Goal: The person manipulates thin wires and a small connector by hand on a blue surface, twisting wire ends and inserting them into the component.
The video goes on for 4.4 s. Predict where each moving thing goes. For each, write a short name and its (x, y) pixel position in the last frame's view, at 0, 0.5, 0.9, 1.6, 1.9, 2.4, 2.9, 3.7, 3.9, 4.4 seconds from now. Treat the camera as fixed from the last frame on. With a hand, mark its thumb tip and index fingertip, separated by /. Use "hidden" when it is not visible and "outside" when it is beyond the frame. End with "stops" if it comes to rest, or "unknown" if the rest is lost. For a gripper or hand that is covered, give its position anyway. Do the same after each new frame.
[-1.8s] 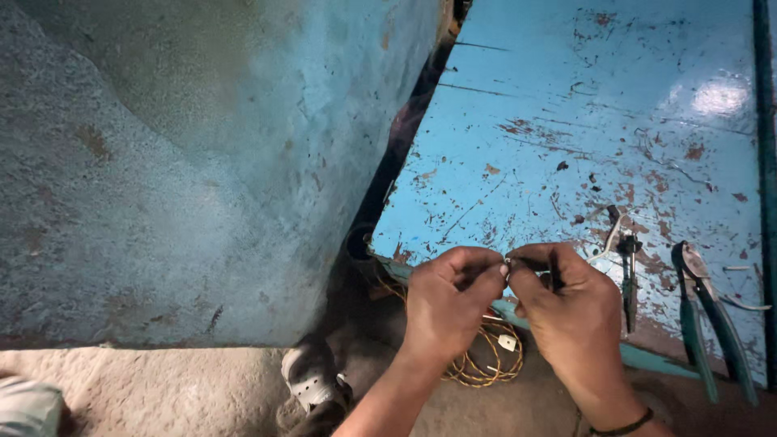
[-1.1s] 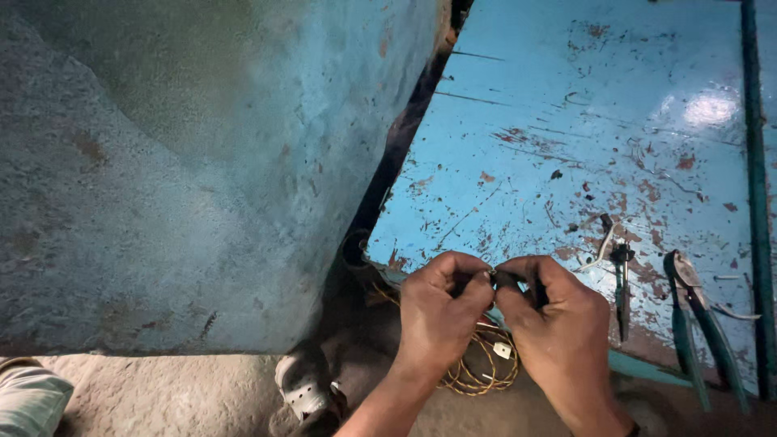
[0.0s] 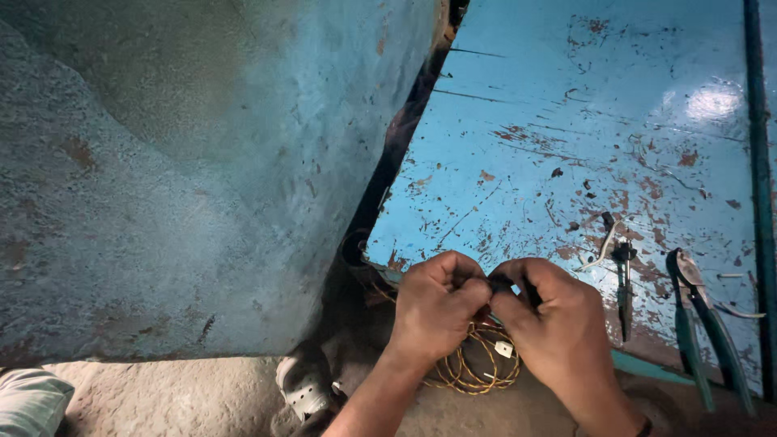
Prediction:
white wire with red connector: (488, 318) (492, 308) (482, 274) (488, 267) (482, 273) (479, 276) (480, 280) (540, 333) (538, 331) (485, 278)
flat metal blade: (531, 289) (530, 263) (527, 287) (521, 278) (518, 275) (514, 269) (516, 289) (525, 264) (523, 262) (539, 280)
left hand: (480, 285)/(484, 284) (477, 278)/(477, 284) (462, 266)/(459, 274) (471, 256)/(475, 264) (468, 269)/(469, 277) (462, 271)/(454, 283) (470, 273)/(477, 275) (487, 271)/(494, 266) (484, 268)/(489, 262) (480, 263)/(483, 265)
right hand: (504, 293)/(503, 279) (506, 281)/(500, 285) (492, 287)/(487, 285) (498, 279)/(493, 283) (495, 286)/(490, 287) (494, 272)/(487, 295) (494, 287)/(502, 276) (506, 268)/(501, 291) (508, 264)/(498, 290) (502, 273)/(503, 260)

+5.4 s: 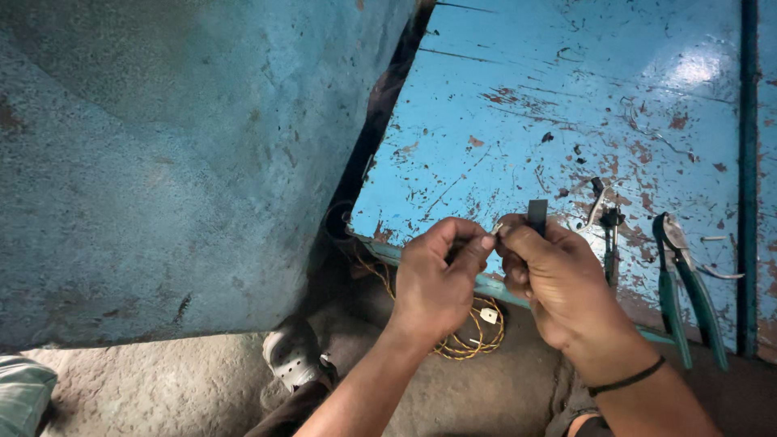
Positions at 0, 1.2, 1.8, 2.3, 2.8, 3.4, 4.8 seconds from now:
flat metal blade: (537, 217) (537, 223) (536, 226) (548, 226) (550, 224) (520, 249) (530, 254)
left hand: (489, 240)/(487, 244) (493, 245)/(483, 253) (486, 244)/(489, 265) (477, 236)/(483, 261) (480, 239)/(483, 261) (479, 239)/(477, 258) (480, 250)/(477, 253)
right hand: (511, 234)/(505, 236) (508, 241)/(504, 238) (509, 242)/(499, 242) (520, 234)/(506, 243) (507, 236)/(503, 232) (497, 247)/(505, 235) (502, 249)/(506, 231)

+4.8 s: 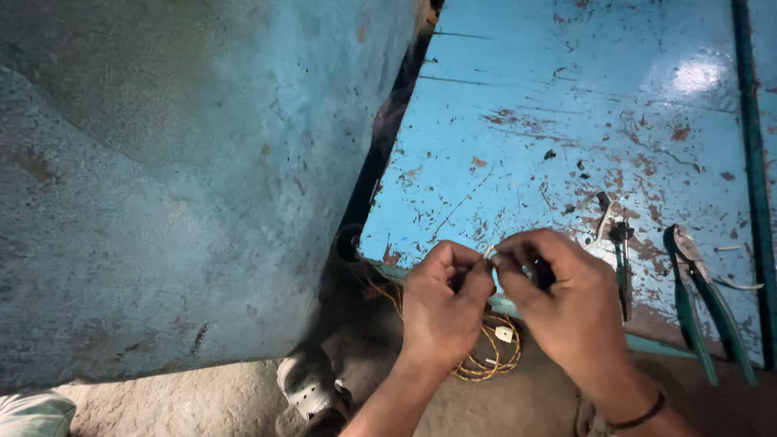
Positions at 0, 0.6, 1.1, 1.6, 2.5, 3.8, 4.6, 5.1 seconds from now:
white wire with red connector: (489, 254) (500, 252) (490, 244) (501, 252) (496, 238) (349, 252) (481, 229) (471, 228)
flat metal blade: (534, 267) (543, 234) (546, 233) (544, 232) (553, 234) (743, 192) (565, 247) (504, 230)
left hand: (486, 264)/(482, 267) (494, 261)/(497, 268) (484, 255)/(493, 262) (493, 260)/(500, 269) (481, 254)/(489, 262) (422, 262)/(426, 268) (470, 240)/(474, 247) (462, 244)/(465, 252)
right hand: (507, 262)/(510, 245) (518, 250)/(512, 253) (513, 245)/(507, 243) (522, 243)/(523, 254) (525, 234)/(516, 245) outside/(769, 158) (557, 250)/(540, 239) (502, 243)/(484, 247)

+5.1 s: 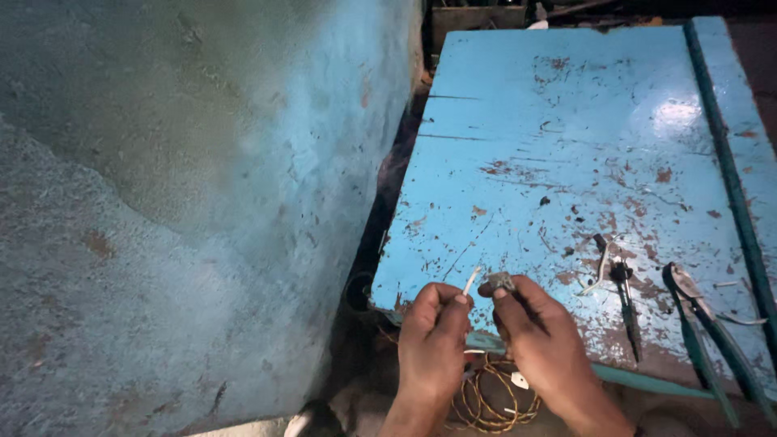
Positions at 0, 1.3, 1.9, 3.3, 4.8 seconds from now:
white wire with red connector: (470, 283) (485, 280) (485, 285) (471, 271) (462, 291)
flat metal blade: (500, 283) (528, 278) (512, 315) (721, 345) (558, 293)
right hand: (499, 296)/(484, 299) (529, 280)/(513, 287) (513, 296)/(513, 321) (613, 303)/(597, 343) (556, 311)/(558, 303)

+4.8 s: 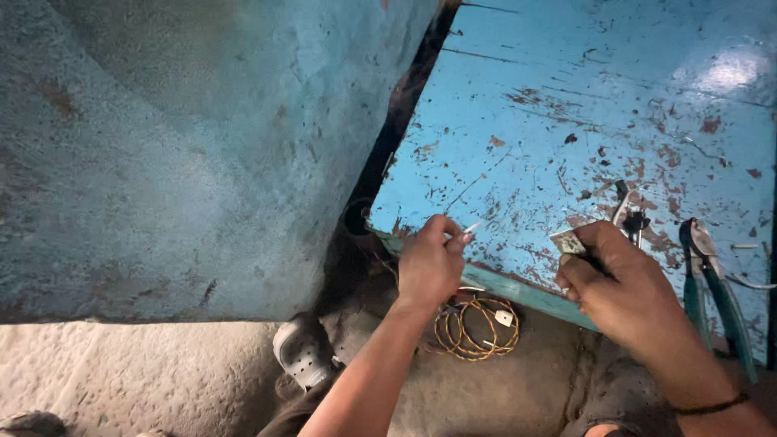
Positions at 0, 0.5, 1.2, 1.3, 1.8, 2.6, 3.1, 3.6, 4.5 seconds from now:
white wire with red connector: (467, 231) (476, 242) (476, 245) (477, 245) (473, 242) (472, 236) (475, 276) (461, 286) (483, 253)
flat metal blade: (571, 242) (520, 262) (494, 245) (494, 245) (499, 244) (506, 238) (498, 268) (507, 250) hidden
left hand: (468, 234)/(459, 234) (473, 243)/(465, 243) (475, 247)/(465, 244) (475, 247)/(466, 244) (472, 244)/(467, 237) (473, 241)/(461, 240) (469, 238)/(469, 222) (457, 239)/(461, 226) (475, 230)/(467, 219)
right hand: (565, 259)/(568, 252) (530, 263)/(522, 252) (507, 251)/(500, 237) (507, 252)/(501, 238) (511, 248)/(508, 233) (509, 253)/(518, 234) (490, 279)/(483, 271) (502, 269)/(498, 269) (487, 277)/(491, 288)

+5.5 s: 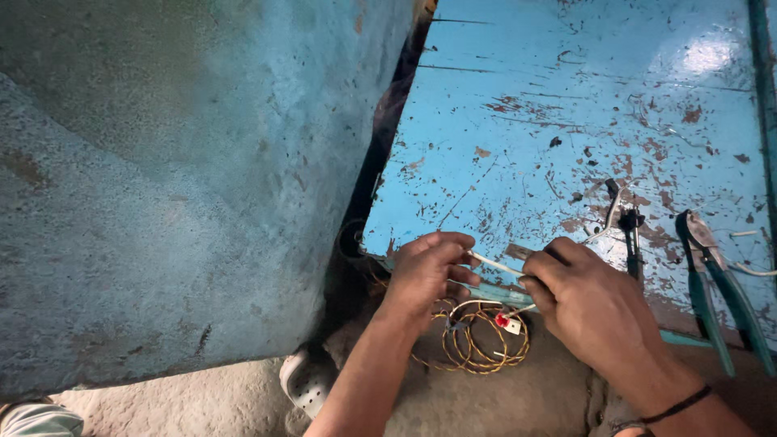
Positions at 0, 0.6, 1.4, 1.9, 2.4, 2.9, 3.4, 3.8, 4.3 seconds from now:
white wire with red connector: (495, 265) (507, 260) (486, 250) (486, 264) (479, 298) (469, 261) (475, 264) stops
flat metal blade: (520, 252) (530, 247) (510, 266) (505, 239) (519, 249) (511, 266) (495, 273) stops
left hand: (459, 247)/(470, 244) (472, 250)/(478, 258) (464, 239)/(468, 241) (487, 248)/(489, 250) (474, 258)/(472, 259) (462, 265)/(458, 266) (470, 271)/(463, 271) stops
right hand: (523, 284)/(528, 269) (535, 277)/(537, 264) (489, 265)/(495, 254) (509, 265)/(508, 251) (525, 264)/(531, 248) (523, 279)/(531, 261) (506, 291)/(517, 271) (498, 272)/(515, 265) (503, 286)/(514, 262)

